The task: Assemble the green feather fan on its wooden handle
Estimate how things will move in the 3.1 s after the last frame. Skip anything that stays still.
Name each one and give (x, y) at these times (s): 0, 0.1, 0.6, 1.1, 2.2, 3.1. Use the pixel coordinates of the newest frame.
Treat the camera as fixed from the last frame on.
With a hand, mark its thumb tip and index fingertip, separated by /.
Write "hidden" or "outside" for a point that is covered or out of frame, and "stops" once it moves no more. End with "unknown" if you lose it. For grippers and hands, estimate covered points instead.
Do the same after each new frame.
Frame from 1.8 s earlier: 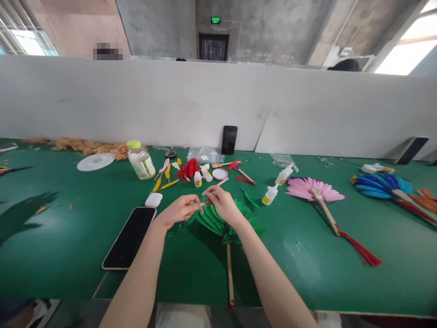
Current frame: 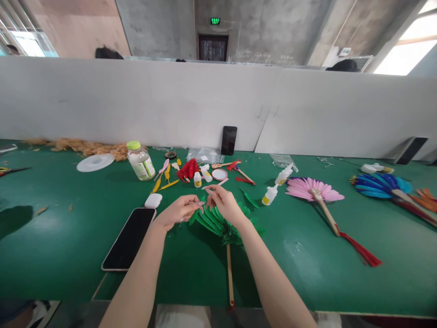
left hand: (204, 202)/(199, 209) (204, 203)/(199, 210) (204, 203)/(199, 210) (203, 202)/(200, 209) (205, 203)/(199, 211) (202, 212)/(196, 217)
right hand: (210, 192)/(204, 191) (210, 193)/(204, 192) (212, 190)/(208, 194) (212, 187)/(207, 194) (217, 189)/(217, 200) (207, 200)/(207, 209)

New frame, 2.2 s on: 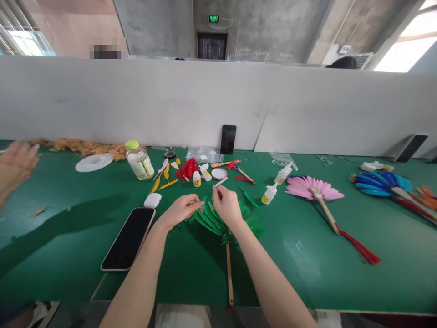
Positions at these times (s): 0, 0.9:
left hand: (204, 202)/(198, 210) (201, 211)/(195, 216)
right hand: (216, 188)/(216, 199) (206, 199)/(206, 208)

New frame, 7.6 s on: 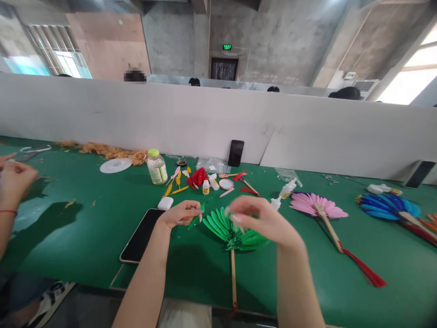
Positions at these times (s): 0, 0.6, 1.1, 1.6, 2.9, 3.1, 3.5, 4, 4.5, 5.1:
single green feather: (194, 220) (196, 219) (199, 219) (199, 221) (202, 220) (203, 220) (203, 220) (201, 224) stops
left hand: (202, 212)/(195, 215) (206, 210)/(200, 215) (209, 211)/(203, 216) (210, 212)/(202, 216) (211, 212)/(213, 211) (212, 213)/(214, 211) (211, 212)/(213, 212) (210, 213)/(207, 213) stops
right hand: (225, 211)/(225, 205) (209, 201)/(209, 200) (214, 198)/(211, 194) (216, 198)/(211, 193) (217, 197)/(213, 192) (217, 196)/(213, 192) (217, 196)/(212, 191) (212, 200)/(210, 191) stops

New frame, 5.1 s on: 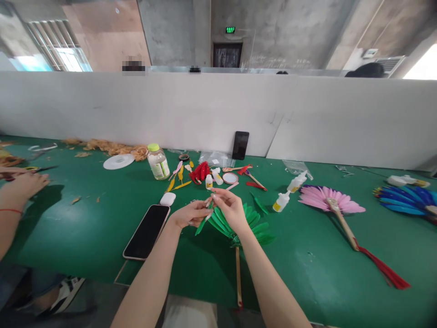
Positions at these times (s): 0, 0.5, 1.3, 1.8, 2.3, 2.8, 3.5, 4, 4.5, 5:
right hand: (215, 196)/(211, 191) (217, 194)/(213, 194) (217, 196)/(214, 194) (217, 195)/(214, 194) (220, 192)/(213, 193) (216, 194)/(216, 197) (223, 195)/(225, 204) (229, 188)/(227, 195) (209, 200)/(204, 206) (215, 193)/(214, 198)

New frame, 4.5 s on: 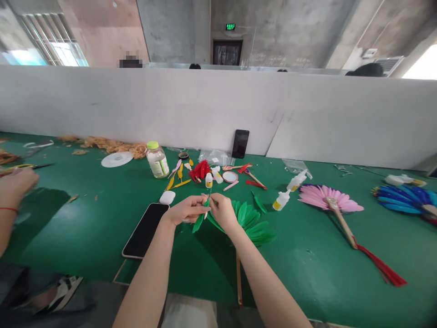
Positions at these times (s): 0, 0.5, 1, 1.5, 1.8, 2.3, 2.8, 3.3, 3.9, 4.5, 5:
single green feather: (199, 220) (205, 219) (206, 220) (204, 219) (205, 220) (196, 201) (205, 227) (251, 201) (261, 227) (276, 220) (268, 217)
left hand: (209, 209)/(203, 209) (215, 209)/(210, 210) (216, 211)/(204, 211) (216, 209)/(206, 210) (216, 211)/(205, 211) (200, 189)/(195, 194) (216, 217)/(207, 216) (242, 203)/(239, 208) (267, 222)/(251, 227) (218, 252)/(217, 239) (225, 243)/(224, 228)
right hand: (209, 198)/(204, 204) (216, 191)/(214, 196) (218, 194)/(217, 200) (217, 191)/(215, 198) (217, 193)/(219, 203) (211, 197)/(210, 201) (216, 198)/(215, 199) (278, 208)/(271, 210) (256, 242)/(254, 250) (269, 217)/(269, 227) (263, 213)/(261, 223)

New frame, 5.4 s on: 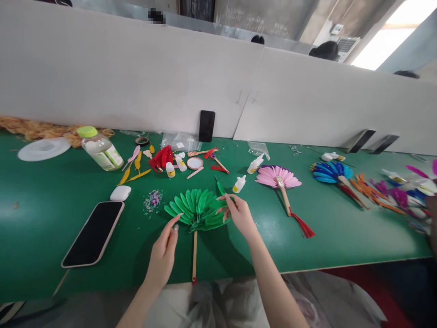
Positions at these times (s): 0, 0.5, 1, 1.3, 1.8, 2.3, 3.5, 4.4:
right hand: (225, 195)/(220, 200) (216, 205)/(216, 204) (215, 205)/(218, 202) (213, 205)/(220, 199) (223, 203)/(225, 205) (219, 199)/(222, 204) (220, 196)/(220, 200) (222, 208)/(226, 216)

